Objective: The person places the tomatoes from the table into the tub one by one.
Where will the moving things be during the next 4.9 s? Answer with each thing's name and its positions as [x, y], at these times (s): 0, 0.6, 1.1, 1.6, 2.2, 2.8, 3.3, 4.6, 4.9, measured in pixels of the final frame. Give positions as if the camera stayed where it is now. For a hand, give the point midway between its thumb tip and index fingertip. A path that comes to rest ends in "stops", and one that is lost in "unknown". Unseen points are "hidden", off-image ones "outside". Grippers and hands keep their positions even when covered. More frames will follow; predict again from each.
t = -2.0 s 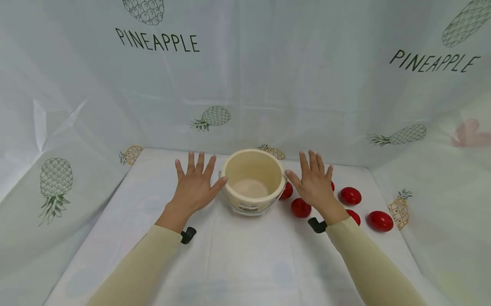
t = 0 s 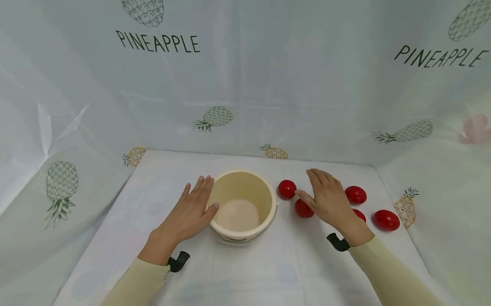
red tomato: [305, 208] [304, 207] [304, 208] [304, 200] [265, 176] [229, 199] [226, 206] [231, 221] [231, 221]
right hand: [305, 185] [309, 209] [310, 212] [311, 203] [273, 178] [234, 202] [231, 209] [232, 211] [242, 187]

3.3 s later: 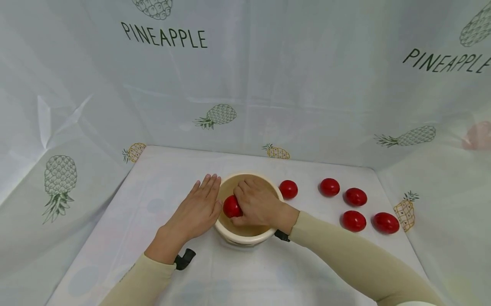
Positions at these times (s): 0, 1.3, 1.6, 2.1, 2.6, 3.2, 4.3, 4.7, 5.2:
red tomato: [232, 207] [239, 223] stops
red tomato: [288, 189] [288, 189] [288, 189] [288, 189] [287, 188] [291, 187] [264, 173] [245, 189] [242, 195]
right hand: [233, 209] [234, 210] [245, 186] [293, 180] [291, 191] [295, 190] [268, 176] [246, 191] [243, 197]

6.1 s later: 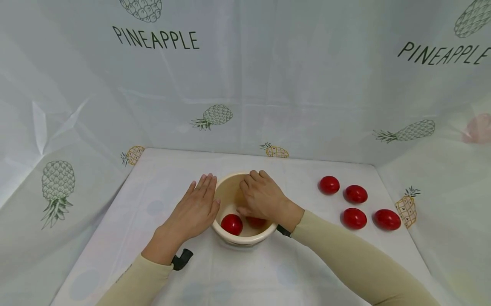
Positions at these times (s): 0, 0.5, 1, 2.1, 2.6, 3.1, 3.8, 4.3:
red tomato: [329, 184] [329, 184] hidden [325, 178] [314, 179] [298, 176] [261, 177] [240, 191]
right hand: [243, 199] [254, 182] [313, 170] [334, 183] [324, 181] [306, 177] [267, 179] [243, 192]

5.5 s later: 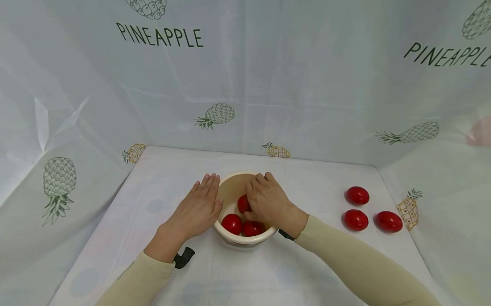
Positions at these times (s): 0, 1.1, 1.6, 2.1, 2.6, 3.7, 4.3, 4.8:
red tomato: [355, 219] [355, 219] [355, 219] [353, 219] [341, 214] [301, 190] [271, 172] [249, 190]
right hand: [250, 203] [308, 188] [356, 215] [361, 227] [349, 219] [307, 191] [275, 172] [252, 191]

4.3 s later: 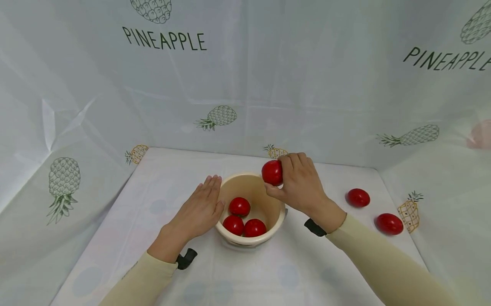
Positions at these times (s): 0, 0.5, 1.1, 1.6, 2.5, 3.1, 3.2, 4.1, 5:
red tomato: [272, 173] [250, 191] [251, 197] [254, 205] [258, 208] stops
red tomato: [357, 197] [357, 197] [357, 197] [357, 197] [357, 197] [357, 197] [357, 197] [354, 196] [337, 189]
right hand: [276, 173] [254, 192] [255, 199] [258, 200] [284, 175] [332, 182] [339, 185] [365, 204] [346, 194]

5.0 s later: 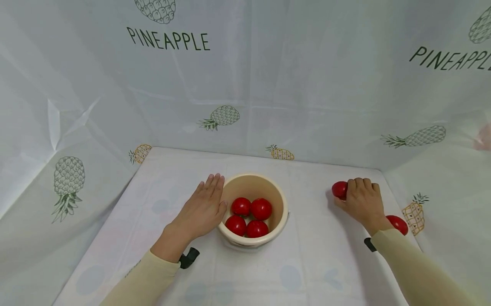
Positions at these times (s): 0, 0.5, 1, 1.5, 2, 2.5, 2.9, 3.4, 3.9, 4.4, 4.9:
red tomato: [341, 190] [326, 186] [310, 181] [286, 169] [256, 193] [250, 201] [249, 204] [248, 206] [241, 210] stops
right hand: [350, 195] [334, 190] [317, 184] [291, 172] [259, 195] [254, 203] [253, 206] [252, 208] [251, 207] [273, 188] [338, 186]

